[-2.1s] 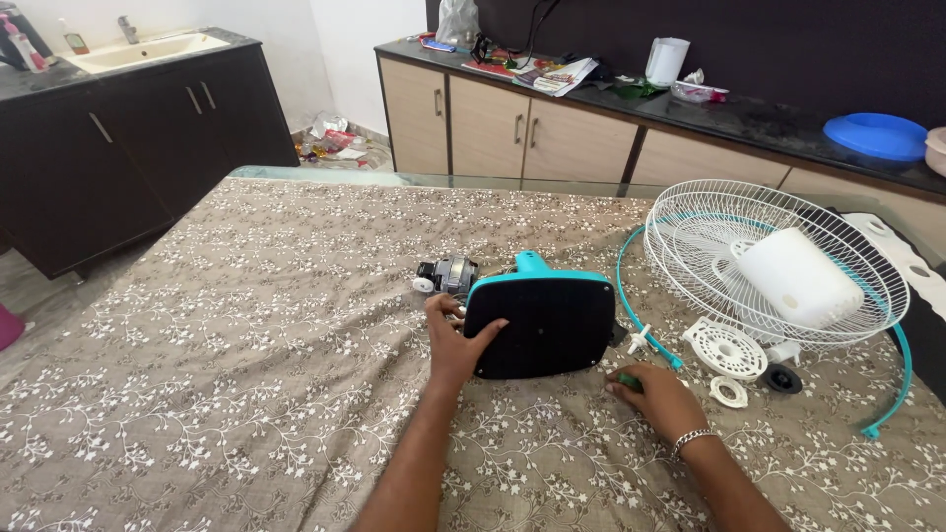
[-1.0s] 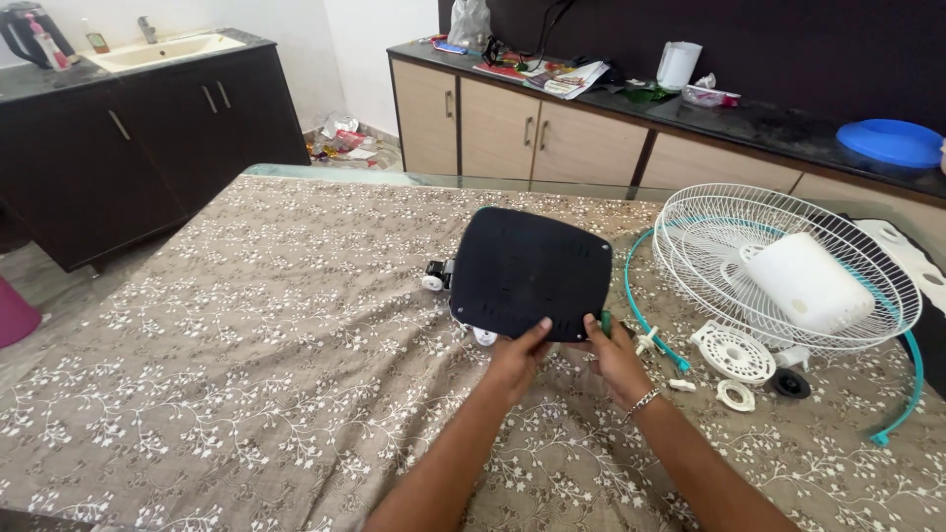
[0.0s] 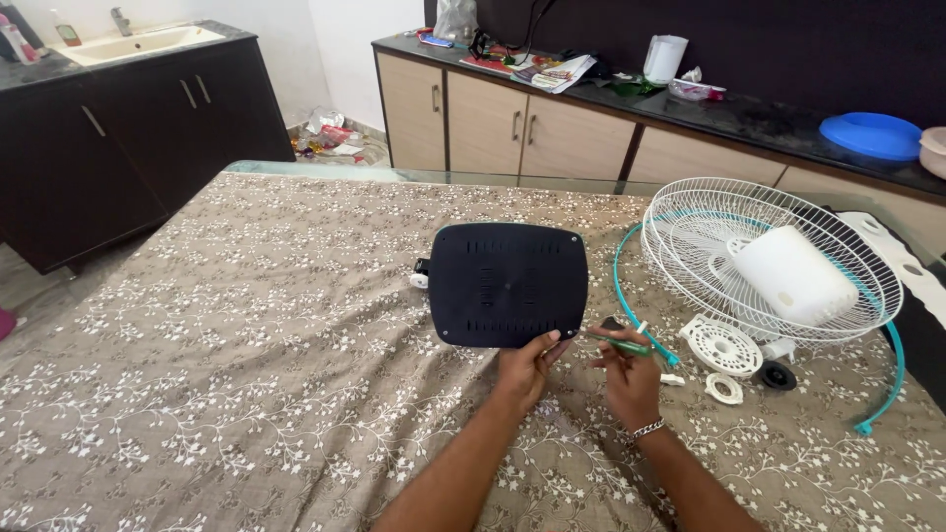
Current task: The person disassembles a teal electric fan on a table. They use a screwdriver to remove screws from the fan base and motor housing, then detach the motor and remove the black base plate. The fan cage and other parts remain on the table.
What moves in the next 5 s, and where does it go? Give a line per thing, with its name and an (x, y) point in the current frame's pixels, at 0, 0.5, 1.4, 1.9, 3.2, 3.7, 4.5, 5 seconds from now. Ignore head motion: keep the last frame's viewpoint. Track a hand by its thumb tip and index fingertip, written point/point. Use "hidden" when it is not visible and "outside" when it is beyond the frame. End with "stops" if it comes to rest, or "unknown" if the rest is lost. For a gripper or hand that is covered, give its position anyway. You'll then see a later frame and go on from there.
green-handled screwdriver: (618, 344) (606, 357) (608, 356) (602, 351) (596, 351) stops
left hand: (555, 335)/(538, 313) (557, 333)/(545, 313) (560, 338)/(546, 313) (559, 338)/(550, 316) (552, 331)/(540, 311) (540, 324)/(536, 313) stops
right hand: (604, 343)/(608, 334) (591, 360)/(600, 347) (593, 358)/(604, 345) (594, 361)/(601, 346) (592, 359)/(599, 336) (595, 360)/(597, 340) (598, 361)/(605, 343) (599, 365)/(595, 349)

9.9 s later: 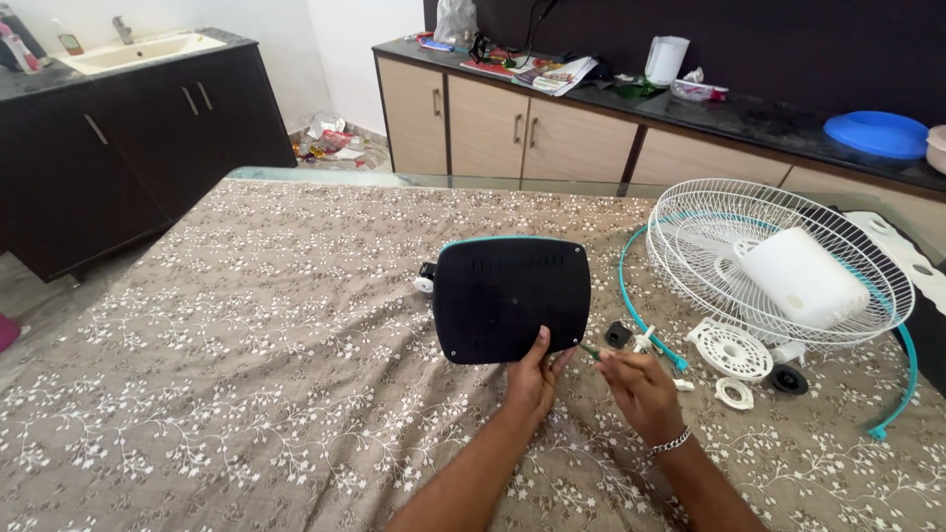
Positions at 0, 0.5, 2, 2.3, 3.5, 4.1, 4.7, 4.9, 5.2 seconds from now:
teal fan body with black base plate: (511, 300) (513, 299) (515, 301) (512, 301) (519, 299) (515, 301) (528, 299) stops
green-handled screwdriver: (594, 355) (597, 353) (600, 356) (634, 356) (589, 350) (594, 351) (588, 350) (594, 348) (596, 348)
right hand: (597, 371)/(599, 352) (605, 372)/(606, 355) (603, 371)/(610, 357) (624, 359)/(625, 349) (583, 360)/(584, 341) (581, 354)/(593, 346) (583, 359)/(593, 348) (580, 353)/(593, 352) (578, 350)/(590, 355)

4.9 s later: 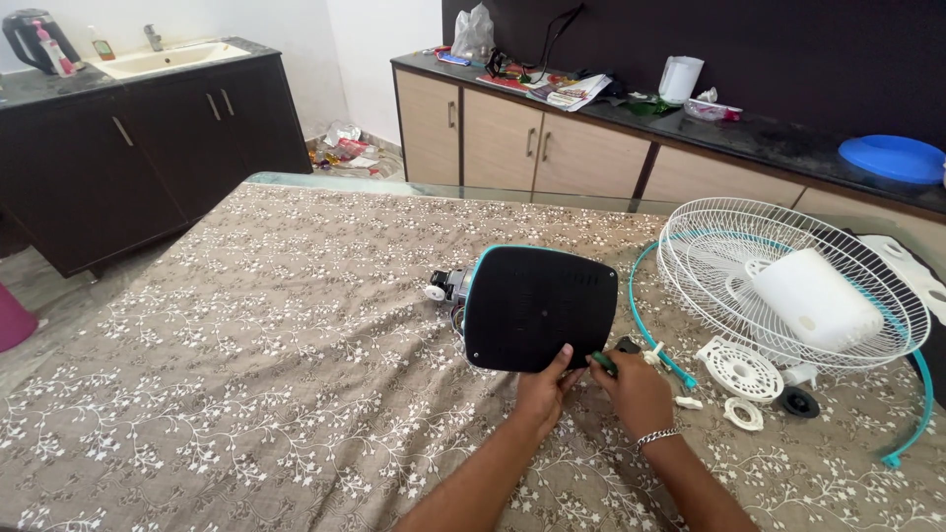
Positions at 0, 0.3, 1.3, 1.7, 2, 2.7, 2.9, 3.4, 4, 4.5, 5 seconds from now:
teal fan body with black base plate: (540, 309) (541, 308) (541, 307) (539, 308) (541, 307) (541, 308) (541, 308) (541, 308) (539, 308) (538, 308) (566, 297)
green-handled screwdriver: (603, 361) (606, 361) (605, 361) (603, 361) (607, 359) (608, 361) (606, 361) (639, 366) (640, 374) (617, 350) (638, 338)
left hand: (568, 347)/(562, 338) (569, 347)/(564, 338) (569, 346)/(561, 340) (569, 345)/(566, 338) (570, 347)/(562, 338) (570, 346)/(562, 338) (570, 347)/(564, 337) (570, 348)/(559, 337) (570, 347)/(560, 339) (570, 348)/(561, 338) (505, 321)/(510, 307)
right hand: (590, 365)/(602, 364) (587, 362)/(599, 367) (589, 370)/(601, 357) (588, 374)/(600, 351) (591, 367)/(602, 359) (590, 369)/(605, 364) (593, 372)/(604, 356) (631, 382)/(626, 371) (630, 383)/(628, 370) (590, 349)/(591, 353) (622, 331)/(614, 344)

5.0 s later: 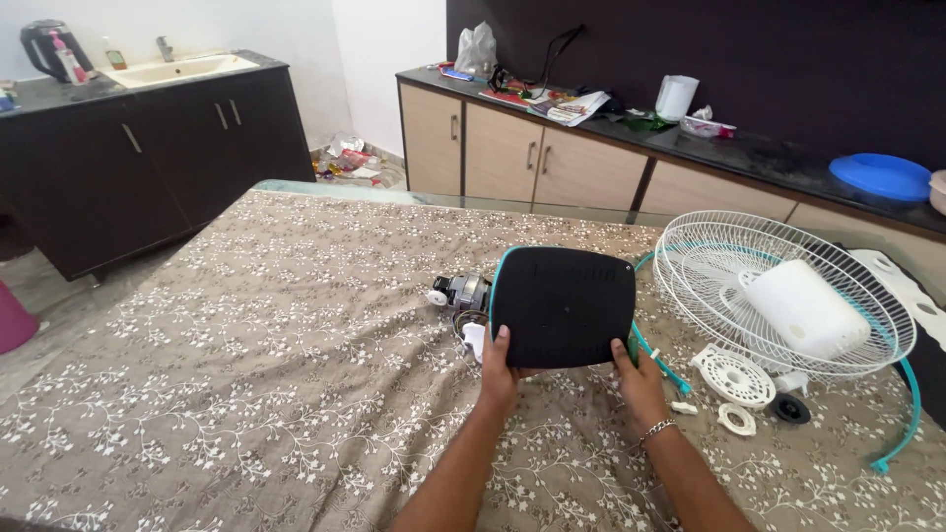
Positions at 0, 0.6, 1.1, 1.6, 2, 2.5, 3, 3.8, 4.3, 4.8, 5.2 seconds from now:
teal fan body with black base plate: (562, 307) (550, 307) (536, 290) (542, 294) (532, 286) (546, 293) (551, 294) stops
green-handled screwdriver: (633, 349) (633, 337) (566, 372) (556, 377) (577, 380) (561, 386) (558, 383) (563, 382) (565, 380) (563, 381) (557, 378)
left hand: (502, 331)/(508, 317) (506, 329)/(508, 322) (518, 337)/(498, 318) (523, 337)/(503, 322) (506, 331)/(491, 317) (514, 334)/(501, 315) (518, 335)/(506, 317) stops
right hand: (617, 341)/(609, 355) (626, 338)/(621, 326) (567, 377)/(568, 364) (552, 384)/(552, 370) (565, 381)/(574, 373) (546, 385)/(556, 379) (546, 384)/(551, 375) (551, 382)/(560, 374) (552, 378)/(562, 370) (551, 380)/(561, 372) (543, 380)/(560, 367)

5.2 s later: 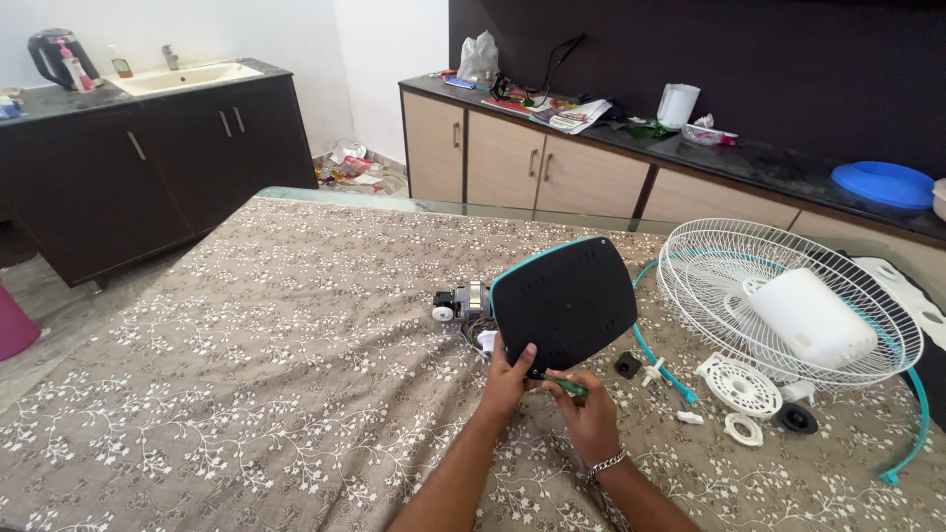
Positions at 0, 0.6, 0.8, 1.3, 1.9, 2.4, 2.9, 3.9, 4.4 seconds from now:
green-handled screwdriver: (566, 386) (551, 381) (549, 383) (548, 380) (543, 380) (549, 389) (553, 390) (556, 392) (549, 380)
right hand: (551, 389)/(568, 375) (554, 391)/(552, 373) (552, 391)/(551, 373) (547, 396)/(543, 373) (546, 400)/(538, 377) (545, 398)/(539, 371) (544, 397)/(544, 367) (552, 398)/(552, 379) (554, 396)/(552, 380)

